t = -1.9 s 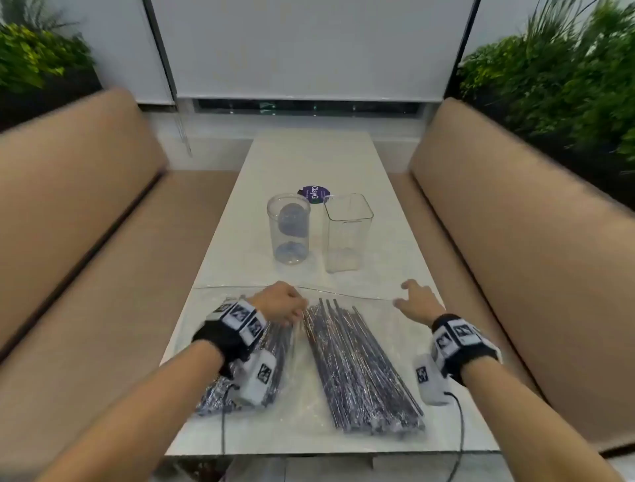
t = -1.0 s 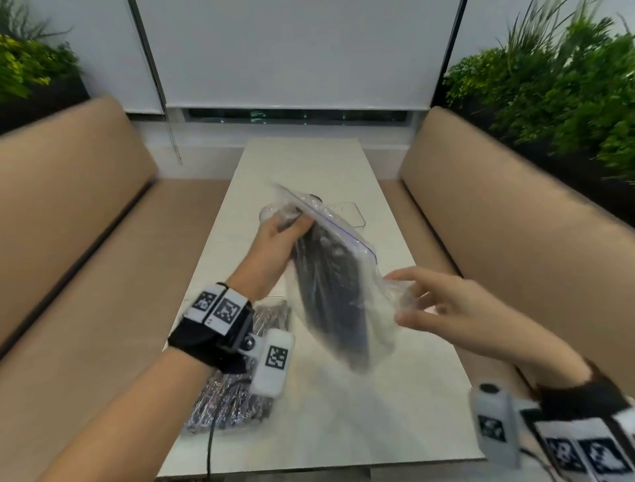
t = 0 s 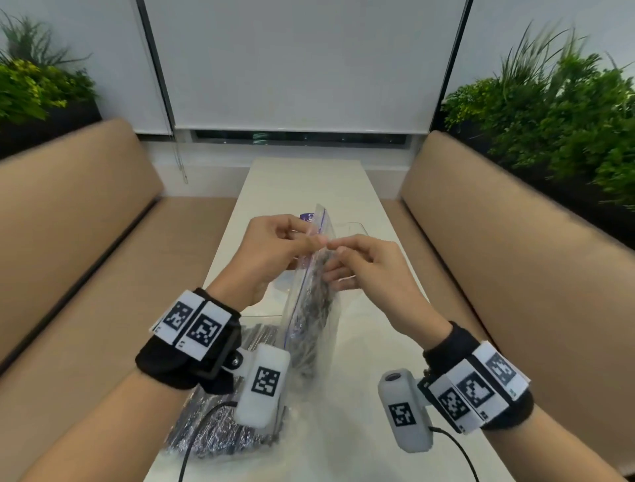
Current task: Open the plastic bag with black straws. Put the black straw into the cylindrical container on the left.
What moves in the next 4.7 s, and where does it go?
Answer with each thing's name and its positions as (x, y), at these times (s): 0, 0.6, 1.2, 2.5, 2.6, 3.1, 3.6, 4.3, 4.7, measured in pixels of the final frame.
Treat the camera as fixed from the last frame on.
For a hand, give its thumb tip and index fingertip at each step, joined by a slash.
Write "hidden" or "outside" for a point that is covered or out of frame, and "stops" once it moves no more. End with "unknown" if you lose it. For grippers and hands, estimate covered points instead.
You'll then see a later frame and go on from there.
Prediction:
clear zip bag of thin black straws: (312, 308) (320, 321) (294, 314) (410, 311) (410, 313) (365, 310) (356, 322) (342, 288) (346, 309)
left hand: (326, 243)/(319, 237) (329, 249)/(329, 251) (297, 237)/(296, 234) (368, 336)/(388, 246) (382, 327)/(388, 239) (351, 287)/(340, 286) (327, 314)/(327, 280) (346, 292)/(326, 279) (351, 345)/(333, 297)
right hand: (342, 251)/(327, 251) (347, 246)/(334, 252) (331, 243)/(335, 246) (433, 301)/(428, 298) (422, 301)/(409, 283) (402, 270)/(391, 290) (394, 299)/(373, 307) (429, 249)/(423, 247) (354, 303)/(355, 298)

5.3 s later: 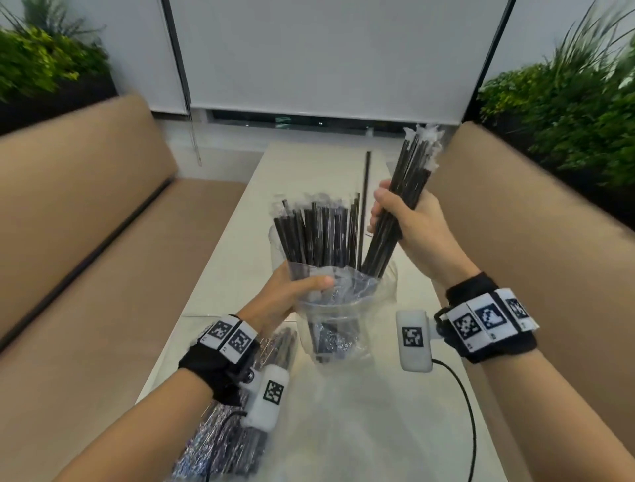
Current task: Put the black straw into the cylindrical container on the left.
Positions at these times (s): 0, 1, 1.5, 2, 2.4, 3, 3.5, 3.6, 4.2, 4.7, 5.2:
clear zip bag of thin black straws: (332, 303) (219, 314) (190, 309) (219, 299) (233, 301) (228, 300) (211, 302) (211, 304) (217, 302) (232, 307) (234, 296)
bunch of wrapped black straws: (401, 204) (347, 114) (289, 236) (272, 241) (272, 241) hidden hidden hidden hidden hidden hidden
bunch of wrapped black straws: hidden hidden hidden hidden (255, 229) (302, 140) (293, 200) (289, 218) hidden hidden hidden
bunch of wrapped black straws: hidden hidden hidden hidden hidden hidden hidden hidden hidden (245, 244) (277, 198)
left hand: (334, 284)/(328, 270) (218, 280)/(215, 269) (186, 284)/(196, 272) (215, 266)/(218, 263) (230, 274)/(234, 256) (225, 268)/(224, 262) (206, 276)/(214, 273) (206, 276)/(214, 275) (214, 273)/(219, 272) (229, 283)/(231, 263) (229, 271)/(229, 250)
right hand: (378, 192)/(378, 188) (337, 100)/(339, 104) (288, 206)/(302, 199) (247, 189)/(274, 185) (241, 216)/(240, 214) (310, 73)/(309, 78) (297, 151)/(302, 154) (293, 170)/(301, 165) (257, 170)/(264, 152) (228, 231)/(232, 217) (274, 155)/(273, 158)

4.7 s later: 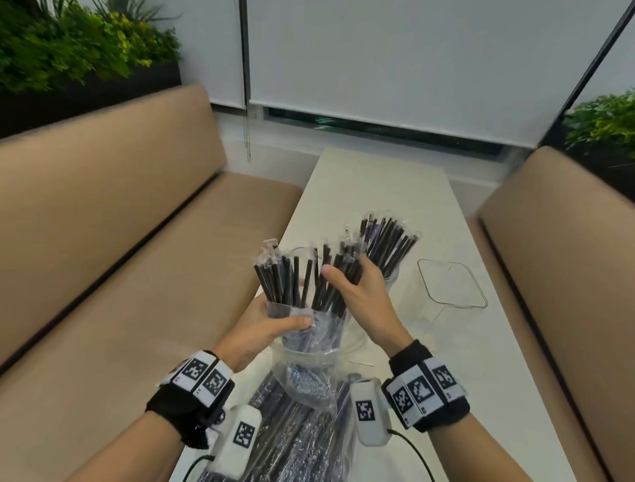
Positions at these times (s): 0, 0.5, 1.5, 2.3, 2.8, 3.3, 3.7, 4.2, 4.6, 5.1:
clear zip bag of thin black straws: (311, 350) (321, 341) (311, 340) (311, 347) (325, 348) (330, 325) (319, 326) (322, 328) (324, 327) (327, 344)
bunch of wrapped black straws: (340, 283) (388, 235) (378, 254) hidden hidden hidden hidden hidden hidden hidden
bunch of wrapped black straws: hidden hidden hidden (332, 282) (316, 291) (403, 203) (445, 163) (388, 239) (374, 255) hidden
bunch of wrapped black straws: hidden hidden hidden hidden hidden (290, 300) (281, 301) (281, 302) (283, 300) (304, 295)
left hand: (311, 322)/(310, 295) (320, 313)/(312, 282) (295, 314)/(295, 288) (305, 318)/(307, 290) (323, 327)/(326, 296) (317, 320)/(315, 295) (311, 321)/(308, 298) (309, 321)/(307, 298) (311, 320)/(306, 296) (326, 325)/(324, 306)
right hand: (323, 265)/(328, 248) (394, 185)/(391, 187) (371, 225)/(376, 228) (305, 280)/(328, 271) (295, 284)/(303, 276) (422, 146)/(419, 149) (474, 105)/(473, 109) (396, 204)/(409, 171) (367, 239)/(377, 220) (283, 293)/(307, 267)

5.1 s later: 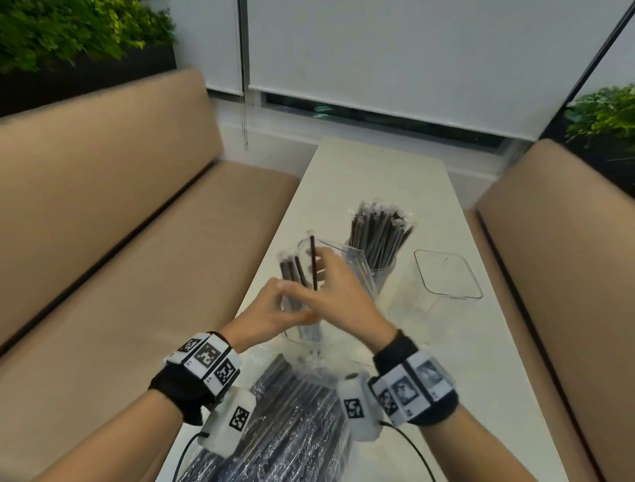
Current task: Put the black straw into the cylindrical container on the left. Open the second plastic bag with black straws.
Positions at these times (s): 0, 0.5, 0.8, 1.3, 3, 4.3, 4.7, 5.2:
clear zip bag of thin black straws: (322, 333) (347, 316) (352, 306) (337, 312) (507, 410) stops
bunch of wrapped black straws: (300, 283) (403, 230) (458, 168) hidden hidden hidden hidden hidden
left hand: (321, 314)/(320, 295) (334, 333)/(338, 303) (336, 319)/(329, 297) (317, 327)/(320, 315) unknown
right hand: (278, 281)/(303, 256) (409, 159)/(405, 183) (486, 87)/(478, 120) (399, 190)/(428, 159) unknown

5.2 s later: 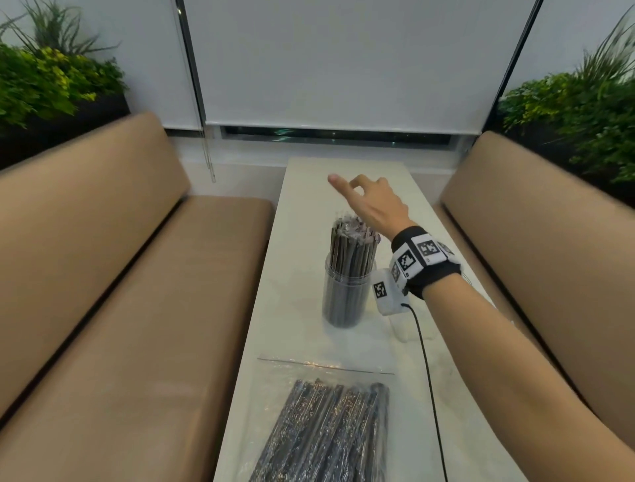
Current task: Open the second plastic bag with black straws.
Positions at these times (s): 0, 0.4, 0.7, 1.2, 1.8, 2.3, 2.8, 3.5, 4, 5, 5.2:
clear zip bag of thick black straws: (322, 427) (322, 427) (322, 427) (303, 424) (310, 433) (288, 429) (265, 401) (318, 376) (321, 387) (321, 421) (332, 418)

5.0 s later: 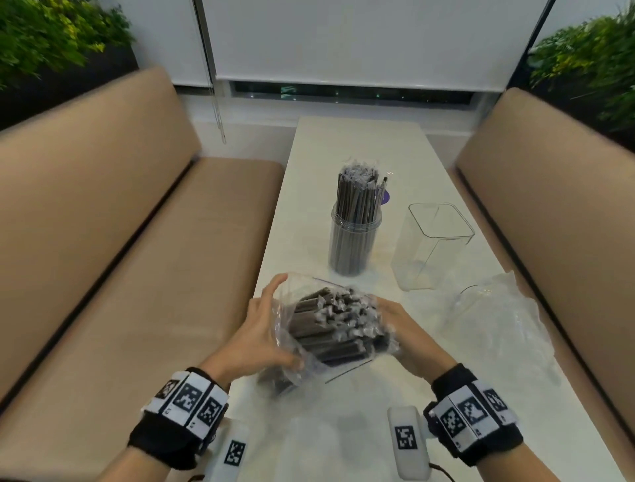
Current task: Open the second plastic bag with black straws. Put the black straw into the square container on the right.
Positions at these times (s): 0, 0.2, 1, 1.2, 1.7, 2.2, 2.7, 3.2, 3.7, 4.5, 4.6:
clear zip bag of thick black straws: (322, 338) (332, 335) (335, 326) (350, 323) (334, 324) (344, 309) (400, 286) (398, 290) (394, 294) stops
bunch of thick wrapped black straws: hidden hidden hidden hidden hidden hidden (436, 244) (475, 217) (503, 180) (457, 216) (445, 226)
left hand: (300, 367)/(293, 274) (319, 377)/(303, 269) (353, 347)/(292, 282) (330, 343)/(308, 279) (342, 322)/(313, 257) (354, 302)/(322, 258) (402, 255)/(374, 222) (400, 273)/(378, 242) (394, 276)/(369, 226) (389, 276)/(362, 234) (387, 276)/(360, 237)
right hand: (356, 302)/(341, 305) (357, 282)/(339, 300) (335, 331)/(338, 293) (369, 318)/(364, 291) (395, 297)/(406, 244) (372, 253)/(378, 242) (422, 214)/(425, 210) (474, 172)/(463, 175) (518, 127)/(518, 121) (470, 173)/(470, 173) (456, 192)/(458, 196)

